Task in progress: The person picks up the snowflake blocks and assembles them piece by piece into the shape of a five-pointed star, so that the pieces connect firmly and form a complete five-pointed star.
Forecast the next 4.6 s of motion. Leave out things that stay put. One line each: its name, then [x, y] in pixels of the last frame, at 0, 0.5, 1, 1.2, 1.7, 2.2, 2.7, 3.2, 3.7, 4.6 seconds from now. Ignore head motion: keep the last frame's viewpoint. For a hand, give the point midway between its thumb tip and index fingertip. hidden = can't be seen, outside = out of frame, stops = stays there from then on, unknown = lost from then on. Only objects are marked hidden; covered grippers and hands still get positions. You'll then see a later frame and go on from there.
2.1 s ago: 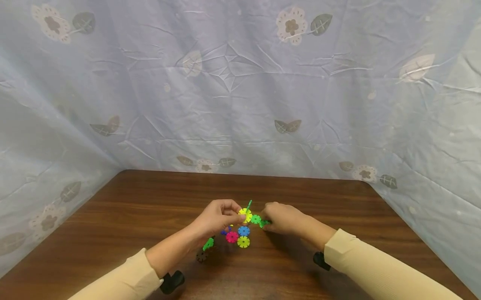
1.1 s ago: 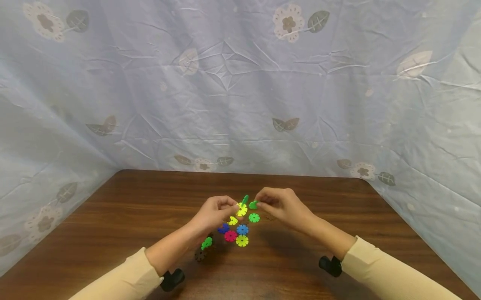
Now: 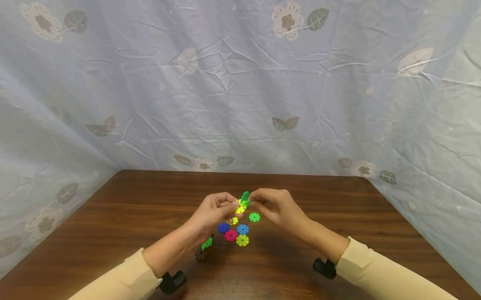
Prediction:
yellow and green snowflake block cluster: [242, 204] [240, 197] [236, 197] [231, 195] [206, 198] [207, 203] [206, 204] [206, 206] stops
green snowflake block: [246, 203] [243, 196] [240, 196] [238, 195] [210, 200] [210, 205] stops
left hand: [239, 205] [236, 198] [236, 204] [229, 200] [205, 204] [205, 211] [204, 212] [230, 222] [243, 243] [243, 241]
right hand: [248, 204] [246, 198] [241, 198] [244, 195] [254, 199] [256, 202] [261, 203] [270, 212] [269, 216] [272, 217]

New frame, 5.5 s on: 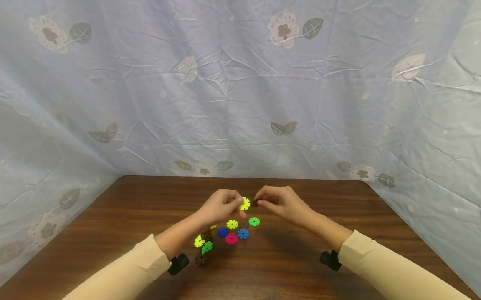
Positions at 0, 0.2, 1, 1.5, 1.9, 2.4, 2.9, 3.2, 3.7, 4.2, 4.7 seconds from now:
yellow snowflake block: [245, 203] [245, 204] [244, 203] [244, 203] [242, 203] [232, 201] stops
brown snowflake block: [254, 203] [254, 202] [250, 200] [249, 199] [248, 200] [241, 199] stops
light blue snowflake block: [243, 234] [243, 234] [243, 234] [243, 234] [243, 234] [243, 234] [242, 233] [247, 235] [246, 225] [245, 206] [245, 202]
left hand: [243, 204] [243, 204] [242, 203] [243, 203] [244, 204] [235, 202] [235, 200] stops
right hand: [256, 203] [255, 203] [253, 201] [251, 201] [250, 202] [248, 207] [242, 235] [245, 236] [246, 222] [249, 207] [250, 203]

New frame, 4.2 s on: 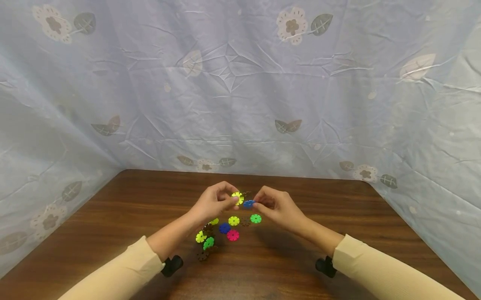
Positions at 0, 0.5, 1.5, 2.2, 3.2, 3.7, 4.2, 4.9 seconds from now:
light green snowflake block: [256, 218] [256, 218] [256, 218] [256, 218] [255, 218] [258, 220] [257, 204] [255, 200]
right hand: [253, 205] [253, 201] [254, 202] [255, 202] [253, 219] [257, 221] [257, 202] [258, 199]

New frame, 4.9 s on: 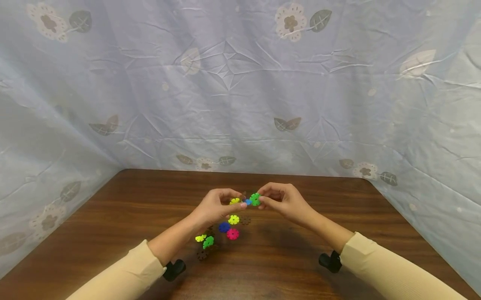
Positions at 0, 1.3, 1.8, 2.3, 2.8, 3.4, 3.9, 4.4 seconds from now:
yellow snowflake block: [235, 201] [227, 186] [217, 182] [209, 178] [213, 179] stops
light blue snowflake block: [248, 202] [236, 190] [227, 186] [218, 181] [222, 183] hidden hidden hidden
light green snowflake block: [255, 199] [245, 191] [236, 189] [228, 185] [232, 185] [235, 187] stops
green and brown snowflake block cluster: [207, 247] [207, 247] [207, 247] [207, 247] [206, 255] [217, 244] [231, 236] [254, 196]
left hand: [244, 201] [243, 187] [234, 183] [226, 179] [229, 178] stops
right hand: [257, 198] [249, 194] [248, 191] [204, 246] [204, 258] [212, 247] [225, 238] [246, 198]

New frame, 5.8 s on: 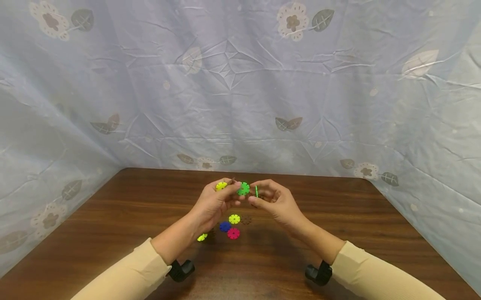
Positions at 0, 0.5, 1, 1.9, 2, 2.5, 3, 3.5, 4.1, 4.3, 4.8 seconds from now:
yellow snowflake block: [221, 187] [222, 186] [221, 183] [222, 167] [223, 167] [220, 168] [229, 169] [227, 162] stops
brown snowflake block: [232, 181] [232, 182] [232, 175] [232, 163] [233, 163] [230, 164] [240, 167] [237, 161] [238, 161] stops
light green snowflake block: [243, 189] [244, 190] [241, 188] [239, 175] [240, 176] [237, 178] [244, 182] [241, 175] stops
brown snowflake block: [247, 220] [247, 220] [247, 220] [247, 220] [247, 220] [247, 220] [249, 222] [253, 213] [259, 180] stops
left hand: [239, 184] [240, 185] [238, 180] [246, 183] [246, 184] [244, 189] [248, 194] [246, 188] stops
right hand: [250, 193] [248, 193] [250, 190] [249, 181] [250, 181] [250, 194] [243, 221] [244, 216] [262, 178] [262, 178] [257, 180]

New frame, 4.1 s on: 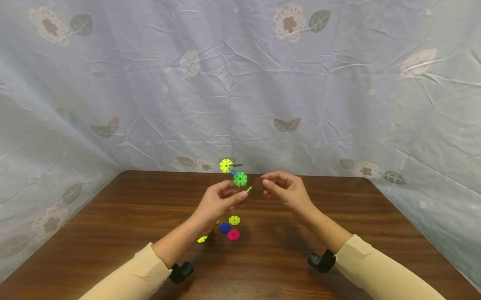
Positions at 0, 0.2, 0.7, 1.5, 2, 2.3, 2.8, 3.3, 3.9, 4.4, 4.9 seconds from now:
yellow snowflake block: [226, 166] [226, 166] [228, 167] [220, 161] [195, 161] [190, 162] [192, 163] [192, 163] [194, 164] [198, 167] [204, 168]
brown snowflake block: [237, 165] [237, 165] [239, 167] [230, 160] [206, 159] [201, 159] [202, 160] [203, 161] [205, 161] [209, 164] [214, 165]
light blue snowflake block: [234, 172] [234, 172] [236, 174] [226, 168] [203, 167] [199, 167] [200, 169] [201, 169] [203, 170] [207, 172] [212, 173]
light green snowflake block: [240, 179] [241, 179] [242, 181] [233, 174] [212, 172] [207, 172] [208, 173] [208, 173] [211, 175] [214, 177] [220, 177]
green and brown snowflake block cluster: [248, 190] [248, 191] [249, 193] [241, 186] [222, 180] [217, 180] [219, 181] [219, 182] [221, 183] [225, 185] [230, 185]
brown snowflake block: [258, 183] [257, 184] [255, 186] [246, 179] [226, 175] [221, 175] [222, 176] [223, 177] [225, 178] [228, 180] [234, 181]
yellow and brown snowflake block cluster: [205, 238] [205, 238] [205, 238] [205, 238] [205, 238] [205, 238] [204, 239] [204, 239] [208, 241] [232, 208] [239, 195]
left hand: [244, 193] [245, 193] [246, 194] [238, 185] [219, 182] [214, 182] [216, 183] [217, 183] [218, 183] [223, 186] [229, 186]
right hand: [262, 182] [261, 182] [256, 184] [247, 178] [233, 185] [210, 227] [196, 233] [201, 239] [212, 238] [234, 209] [242, 195]

